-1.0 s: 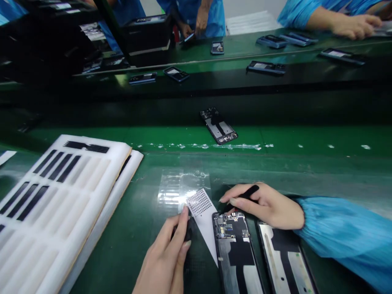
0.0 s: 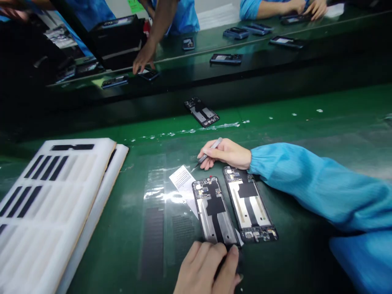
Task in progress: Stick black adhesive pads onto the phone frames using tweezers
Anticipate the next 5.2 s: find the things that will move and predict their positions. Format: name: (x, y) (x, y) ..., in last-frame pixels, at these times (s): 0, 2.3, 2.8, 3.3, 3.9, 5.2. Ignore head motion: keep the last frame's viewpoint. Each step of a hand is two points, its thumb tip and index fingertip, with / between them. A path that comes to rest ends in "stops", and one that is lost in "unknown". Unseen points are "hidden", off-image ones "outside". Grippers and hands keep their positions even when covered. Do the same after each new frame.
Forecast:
black tweezers: (208, 153) hidden hidden (203, 216) (167, 199) (164, 221)
stack of black plastic parts: (222, 265) outside outside outside (154, 250) (120, 265)
phone frame: (214, 214) hidden hidden (188, 242) stops
left hand: (230, 266)/(236, 250) outside outside outside (142, 253)/(157, 219) (129, 243)/(146, 231)

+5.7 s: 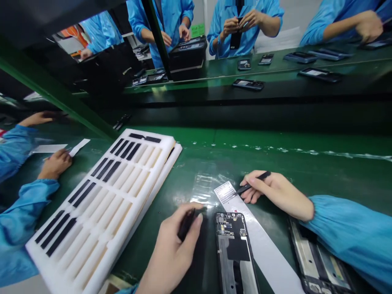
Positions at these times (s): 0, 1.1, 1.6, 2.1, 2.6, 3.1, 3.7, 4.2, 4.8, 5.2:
black tweezers: (251, 184) (238, 189) (235, 193) (234, 225) (231, 224) (251, 162) (251, 160) (269, 169) (272, 182) (278, 186)
stack of black plastic parts: (187, 224) (193, 257) (200, 269) hidden hidden hidden (220, 187) (217, 188) (226, 193) (227, 196)
left hand: (199, 220)/(203, 207) (174, 250)/(202, 221) (184, 252)/(209, 226) (185, 266)/(209, 246) (185, 262)/(208, 243) (189, 213)/(207, 193) (211, 186)/(226, 171) (227, 189)/(228, 179) (238, 199)/(240, 188) (234, 198)/(240, 188)
right hand: (243, 174)/(242, 186) (231, 186)/(231, 206) (227, 191)/(228, 207) (225, 222)/(224, 234) (223, 223)/(221, 234) (247, 153)/(244, 162) (247, 153)/(241, 162) (261, 160)/(248, 170) (264, 175)/(250, 189) (266, 181)/(253, 192)

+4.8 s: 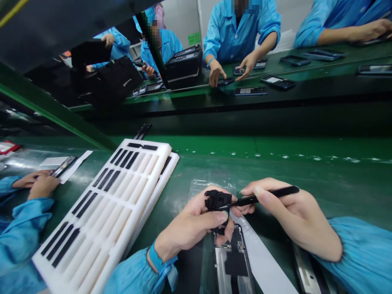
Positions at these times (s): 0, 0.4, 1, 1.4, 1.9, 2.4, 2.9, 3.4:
black tweezers: (262, 197) (268, 202) (242, 196) (244, 202) (246, 202) (229, 193) (243, 209) (239, 214)
stack of black plastic parts: (218, 208) (220, 211) hidden hidden hidden hidden (188, 220) (160, 251)
white strip of black adhesive dots: (257, 249) (257, 249) (257, 249) (257, 249) (257, 249) (258, 254) (258, 263) (258, 263)
left hand: (230, 215)/(232, 203) (227, 213)/(233, 202) (193, 227)/(217, 211) (196, 234)/(224, 218) (198, 235)/(224, 218) (201, 235)/(226, 217) (191, 221)/(198, 202) (168, 250)/(173, 236)
right hand: (254, 190)/(241, 204) (256, 196)/(244, 207) (235, 193)/(234, 202) (240, 201)/(235, 207) (242, 205)/(236, 209) (222, 197)/(217, 202) (233, 204)/(236, 227) (229, 210)/(234, 234)

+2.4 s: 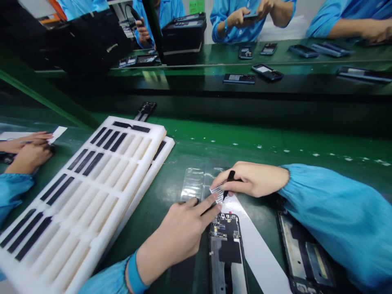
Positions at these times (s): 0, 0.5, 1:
black tweezers: (228, 184) (245, 201) (237, 205)
stack of black plastic parts: hidden (183, 210) (150, 243)
white strip of black adhesive dots: (252, 243) (254, 253) (254, 253)
left hand: (195, 224)/(221, 207) (186, 211)/(194, 192) (160, 241)/(165, 226)
right hand: (221, 187)/(214, 192) (235, 196)/(235, 218) (228, 201)/(230, 224)

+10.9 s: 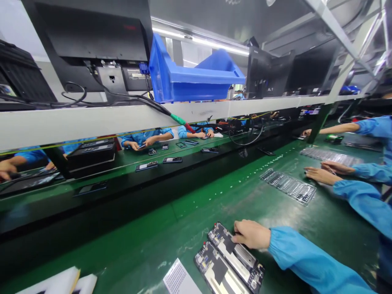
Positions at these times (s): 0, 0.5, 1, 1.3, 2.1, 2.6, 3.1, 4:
black tweezers: hidden hidden (189, 239) (182, 278) outside outside outside hidden
phone frame: (238, 256) (238, 257) (228, 262) stops
right hand: (233, 239)/(236, 236) (233, 242)/(240, 240) (183, 216)/(187, 238) (171, 277)/(180, 289) outside outside outside unknown

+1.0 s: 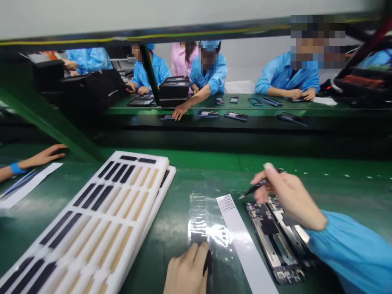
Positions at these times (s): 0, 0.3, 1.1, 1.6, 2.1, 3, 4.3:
black tweezers: (260, 185) (239, 204) (220, 219) (222, 218) (236, 240) hidden (231, 177)
stack of black plastic parts: (207, 261) (196, 256) (197, 247) (197, 249) (199, 271) (177, 237) hidden
left hand: (193, 269)/(208, 245) (181, 268)/(199, 239) (184, 271)/(203, 242) (192, 268)/(203, 242) (188, 247)/(210, 249) (189, 229)/(188, 222) (203, 210)/(215, 190)
right hand: (264, 163)/(253, 183) (232, 198)/(233, 209) (211, 213)/(214, 225) (220, 214)/(215, 226) (230, 232)/(220, 243) unknown

